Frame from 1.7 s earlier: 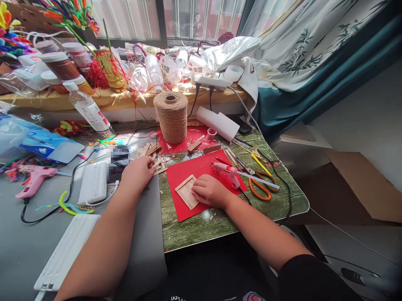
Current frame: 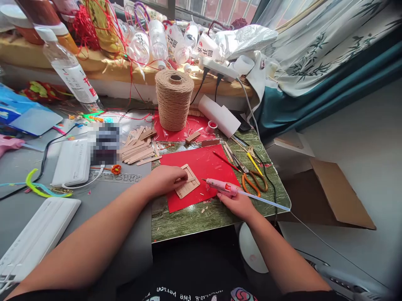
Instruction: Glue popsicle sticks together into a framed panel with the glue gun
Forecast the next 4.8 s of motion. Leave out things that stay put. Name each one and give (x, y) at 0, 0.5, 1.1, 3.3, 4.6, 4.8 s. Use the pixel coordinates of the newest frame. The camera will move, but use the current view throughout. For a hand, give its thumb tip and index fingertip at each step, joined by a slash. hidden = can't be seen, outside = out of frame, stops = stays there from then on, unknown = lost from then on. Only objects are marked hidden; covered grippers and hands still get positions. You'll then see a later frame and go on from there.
pink glue gun with long glue stick: (224, 188) (216, 184) (216, 188) (217, 187) (198, 201) (197, 201)
wooden popsicle stick: (190, 181) (186, 172) (188, 176) stops
left hand: (185, 181)/(184, 182) (183, 175)/(186, 172) (184, 178)/(183, 179) stops
right hand: (216, 194)/(212, 183) (209, 188)/(204, 177) (212, 193)/(206, 190) (213, 190)/(210, 187) (197, 205)/(202, 209) (197, 205)/(203, 209)

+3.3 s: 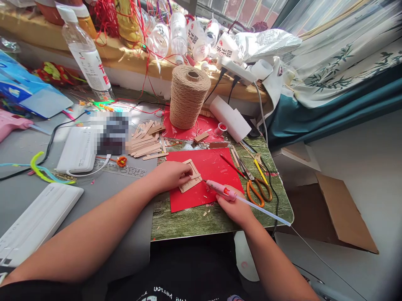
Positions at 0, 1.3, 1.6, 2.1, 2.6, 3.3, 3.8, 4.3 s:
pink glue gun with long glue stick: (223, 191) (204, 203) (204, 203) (204, 204) (203, 206) (210, 205) (226, 188) (238, 174)
right hand: (219, 194)/(216, 190) (201, 207)/(207, 212) (201, 208)/(208, 213) (202, 208)/(207, 212) (203, 211)/(208, 214) (204, 208)/(202, 209) unknown

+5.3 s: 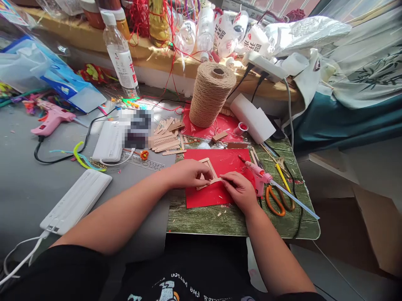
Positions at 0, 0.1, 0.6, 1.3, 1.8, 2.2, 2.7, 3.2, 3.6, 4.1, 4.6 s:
left hand: (207, 184)/(210, 183) (202, 187)/(208, 184) (198, 188)/(201, 186) (200, 187)/(207, 187) (199, 188)/(200, 187) (198, 188)/(198, 186) (197, 186)/(199, 184) (198, 185)/(199, 183) (198, 185)/(199, 183) (199, 184)/(199, 184) (203, 185)/(199, 183)
right hand: (224, 181)/(219, 177) (223, 181)/(219, 178) (223, 180)/(217, 177) (224, 178)/(222, 177) (223, 180)/(220, 179) (223, 179)/(219, 178) (213, 201)/(207, 188) (203, 204)/(205, 184) stops

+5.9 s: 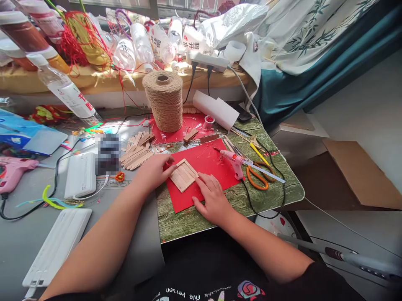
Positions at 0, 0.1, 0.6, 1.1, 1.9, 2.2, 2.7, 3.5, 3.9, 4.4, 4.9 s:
popsicle stick panel: (183, 175) (185, 175) (181, 165) (182, 162) (186, 161) (185, 160) (180, 155) (186, 156) (187, 156) (188, 159) (183, 173)
wooden popsicle stick: (189, 183) (190, 183) (186, 173) hidden hidden hidden hidden hidden hidden hidden hidden
left hand: (176, 167)/(174, 166) (176, 169)/(173, 168) (175, 159)/(174, 155) (174, 158)/(173, 154) (172, 160)/(174, 154) (173, 159)/(175, 154) (165, 150)/(165, 148) (177, 159)/(171, 170) (177, 160)/(172, 170) (177, 161)/(169, 172) (176, 162)/(180, 165)
right hand: (196, 197)/(195, 178) (197, 195)/(197, 177) (202, 172)/(204, 158) (197, 161)/(193, 157) (199, 168)/(194, 162) (199, 167)/(196, 159) (197, 161)/(193, 161) (198, 161)/(200, 171) (197, 160)/(200, 171) (203, 154)/(197, 165) (195, 163)/(184, 165)

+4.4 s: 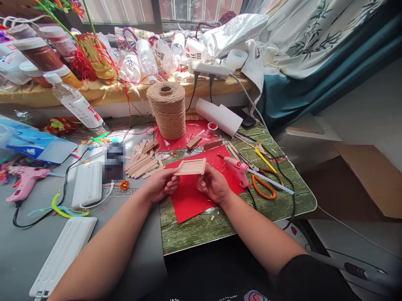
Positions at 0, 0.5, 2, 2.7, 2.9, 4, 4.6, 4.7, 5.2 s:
popsicle stick panel: (191, 167) (186, 182) (183, 188) (183, 187) (185, 184) (183, 184) (184, 183) (184, 183) (188, 181)
wooden popsicle stick: hidden hidden hidden (145, 154) (151, 149) (180, 172) (179, 172) (179, 172) (182, 170)
left hand: (180, 170)/(172, 181) (179, 172)/(183, 173) (152, 160)/(154, 160) (144, 160)/(143, 160) (158, 162)/(156, 163) (179, 174)/(175, 176) (178, 178)/(174, 179) (177, 176)/(175, 178) (182, 175)/(181, 176)
right hand: (206, 163)/(200, 174) (197, 172)/(187, 174) (194, 176)/(193, 178) (187, 188)/(183, 176) (191, 183)/(189, 174) (181, 195)/(180, 176) (182, 195)/(181, 175) (183, 195)/(181, 175) (190, 185)/(189, 170)

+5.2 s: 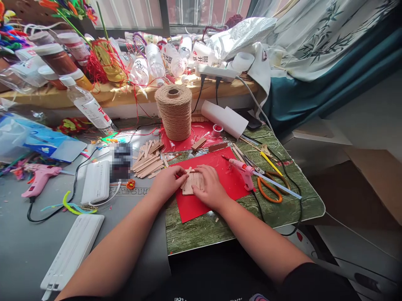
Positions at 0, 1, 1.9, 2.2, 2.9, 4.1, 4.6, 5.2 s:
wooden popsicle stick: (188, 171) (188, 176) (194, 181) stops
left hand: (188, 176)/(186, 177) (185, 183)/(178, 185) (187, 180)/(186, 180) (185, 182)/(183, 182) (185, 181)/(183, 182) (185, 181)/(186, 181) (187, 181)/(187, 184) (188, 182)/(185, 185)
right hand: (195, 186)/(194, 171) (207, 171)/(206, 163) (203, 181)/(201, 180) (204, 181)/(201, 180) (203, 182)/(202, 182) (208, 183)/(205, 181) (208, 181)/(206, 183) (208, 181)/(208, 185)

